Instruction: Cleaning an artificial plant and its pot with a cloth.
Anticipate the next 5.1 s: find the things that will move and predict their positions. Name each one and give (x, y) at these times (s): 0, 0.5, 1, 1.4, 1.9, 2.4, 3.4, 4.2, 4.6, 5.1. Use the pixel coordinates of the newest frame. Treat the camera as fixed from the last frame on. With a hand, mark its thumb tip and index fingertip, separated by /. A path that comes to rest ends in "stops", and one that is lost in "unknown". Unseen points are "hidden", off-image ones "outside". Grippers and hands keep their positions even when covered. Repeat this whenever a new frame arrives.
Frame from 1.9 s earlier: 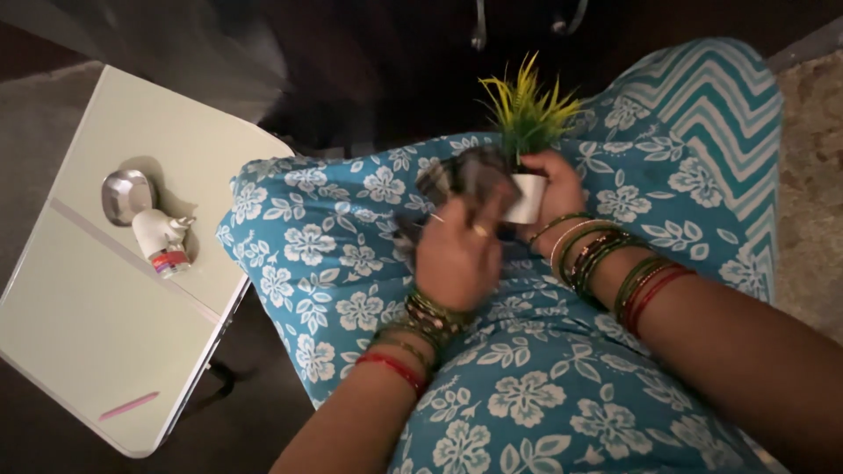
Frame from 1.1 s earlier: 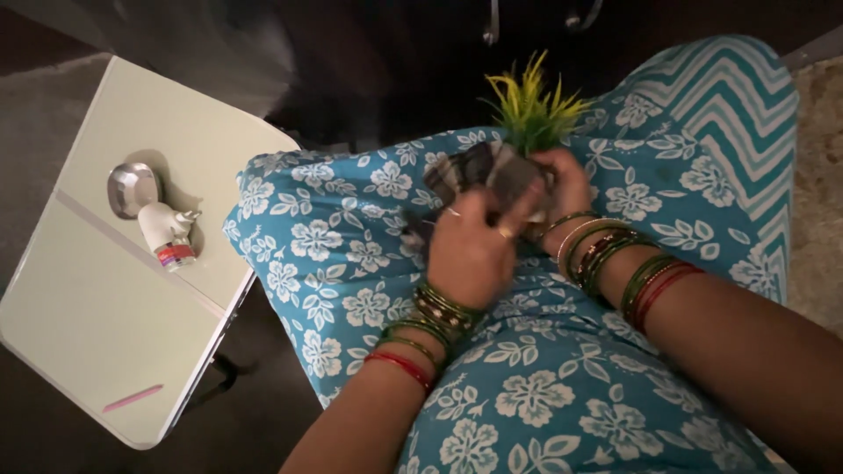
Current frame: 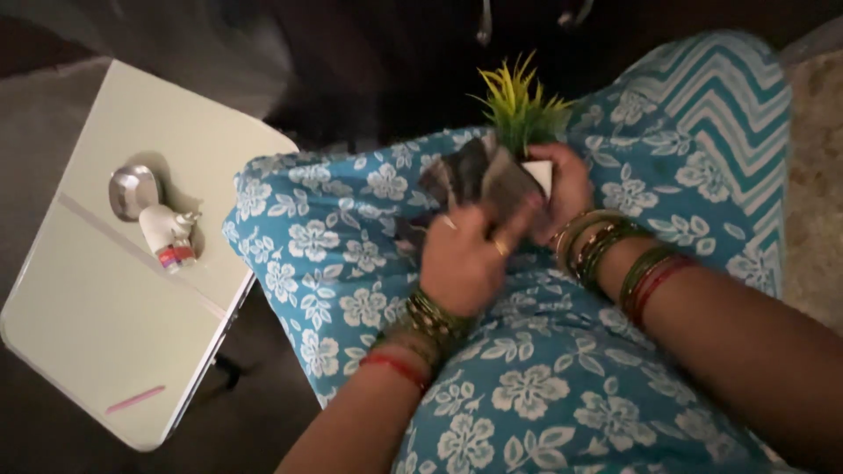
artificial plant in white pot: (523, 137) (523, 140) (515, 143) (504, 146) (398, 142) (406, 141) (403, 138) (493, 148) (514, 143) (513, 139)
dark plaid cloth: (477, 187) (462, 182) (461, 189) (457, 203) (461, 190) (465, 194) (468, 192) (459, 194) (459, 192) (474, 189)
left hand: (491, 232)/(527, 195) (469, 214)/(470, 174) (447, 204)/(445, 171) (507, 221)/(467, 163) (449, 186)/(397, 159) (454, 184)/(405, 158) (453, 183)/(402, 157) (468, 201)/(465, 179) (461, 206)/(448, 188) (510, 223)/(506, 195)
right hand: (534, 147)/(501, 153) (532, 141)/(499, 149) (531, 146)/(500, 145) (531, 159)/(503, 155) (558, 130)/(489, 127) (539, 138)/(506, 128) (529, 170)/(519, 164) (519, 146)/(487, 159) (538, 148)/(504, 154) (536, 139)/(504, 142)

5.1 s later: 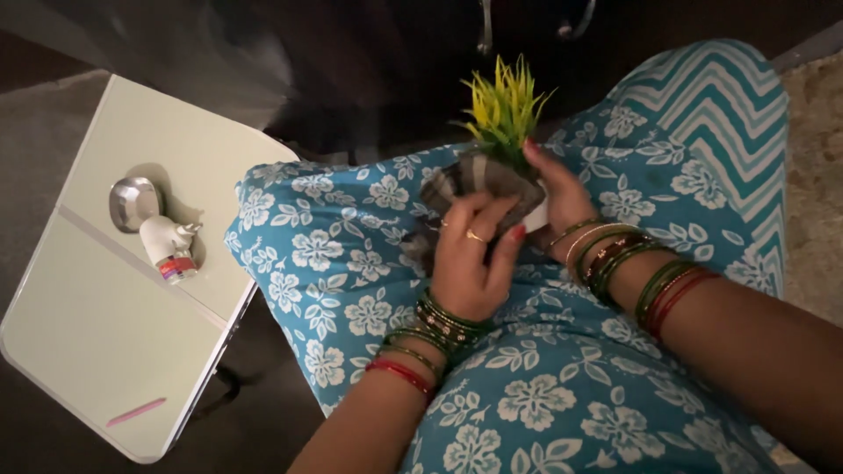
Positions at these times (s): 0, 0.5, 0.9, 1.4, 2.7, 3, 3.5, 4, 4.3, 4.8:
artificial plant in white pot: (510, 141) (528, 134) (521, 133) (517, 126) (517, 141) stops
dark plaid cloth: (472, 192) (469, 180) (478, 175) (475, 171) (472, 186) stops
left hand: (508, 225)/(504, 198) (531, 247)/(510, 183) (530, 246)/(509, 181) (530, 244)/(513, 181) (524, 248)/(511, 194) (523, 246)/(505, 194) (525, 246)/(509, 197) (519, 246)/(505, 196) stops
right hand: (533, 141)/(501, 145) (553, 132)/(518, 135) (548, 133)/(514, 137) (546, 124)/(506, 126) (541, 129)/(505, 131) stops

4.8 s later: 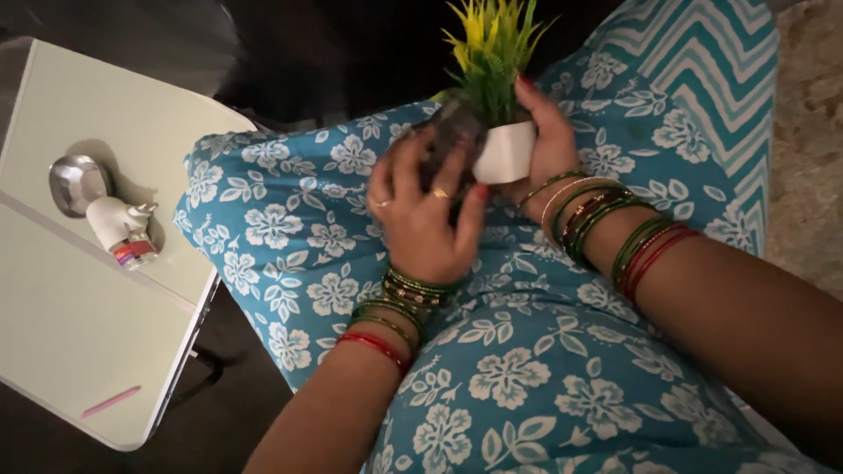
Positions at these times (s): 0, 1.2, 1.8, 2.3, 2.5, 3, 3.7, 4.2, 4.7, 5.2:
artificial plant in white pot: (497, 92) (494, 92) (498, 90) (497, 90) (492, 92) (494, 92) (493, 92) (493, 93) (471, 105) (474, 109)
left hand: (495, 203)/(482, 154) (499, 207)/(484, 154) (505, 207)/(490, 154) (501, 205)/(485, 153) (502, 208)/(486, 152) (506, 211)/(490, 154) (500, 202)/(482, 143) (499, 204)/(485, 154) (450, 173)/(450, 156) (444, 174)/(448, 167)
right hand: (523, 81)/(480, 87) (522, 79)/(483, 83) (526, 80)/(483, 85) (525, 80)/(484, 83) (523, 80)/(482, 84) (521, 82)/(479, 88) (520, 82)/(485, 81) (522, 83)/(484, 85) (497, 101)/(469, 100) (495, 106)/(468, 115)

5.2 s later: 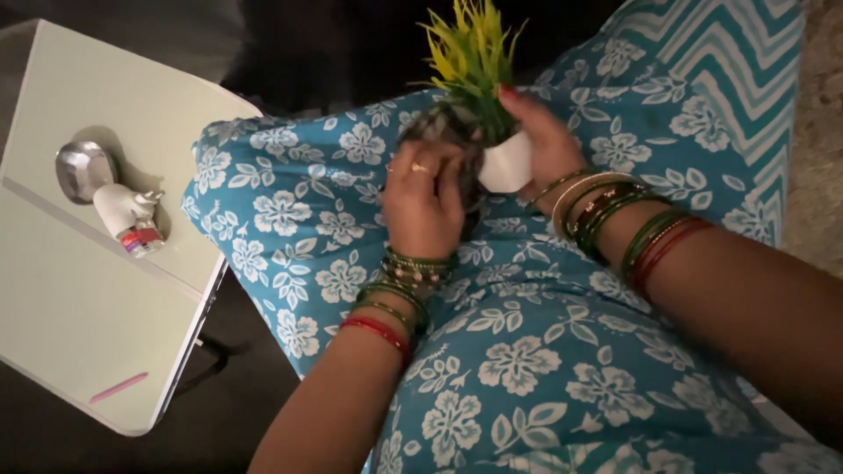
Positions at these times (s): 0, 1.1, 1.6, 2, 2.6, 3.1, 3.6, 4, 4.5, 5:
artificial plant in white pot: (486, 99) (479, 104) (478, 107) (467, 103) (465, 98) (465, 103) stops
dark plaid cloth: (440, 140) (443, 144) (440, 150) (437, 149) (431, 141) (435, 155) (433, 144) (433, 153) (426, 145) (420, 147)
left hand: (455, 165)/(459, 157) (467, 172)/(466, 165) (471, 176)/(469, 171) (473, 179)/(469, 172) (468, 175)/(458, 166) (475, 186)/(473, 174) (470, 179)/(466, 169) (470, 181)/(467, 172) (465, 178)/(458, 170) (457, 182)/(450, 173)
right hand: (508, 96)/(480, 106) (505, 93)/(477, 98) (505, 97)/(476, 101) (498, 94)/(461, 105) (493, 89)/(462, 100) (495, 94)/(466, 103) (501, 92)/(473, 97) (496, 93)/(471, 100) stops

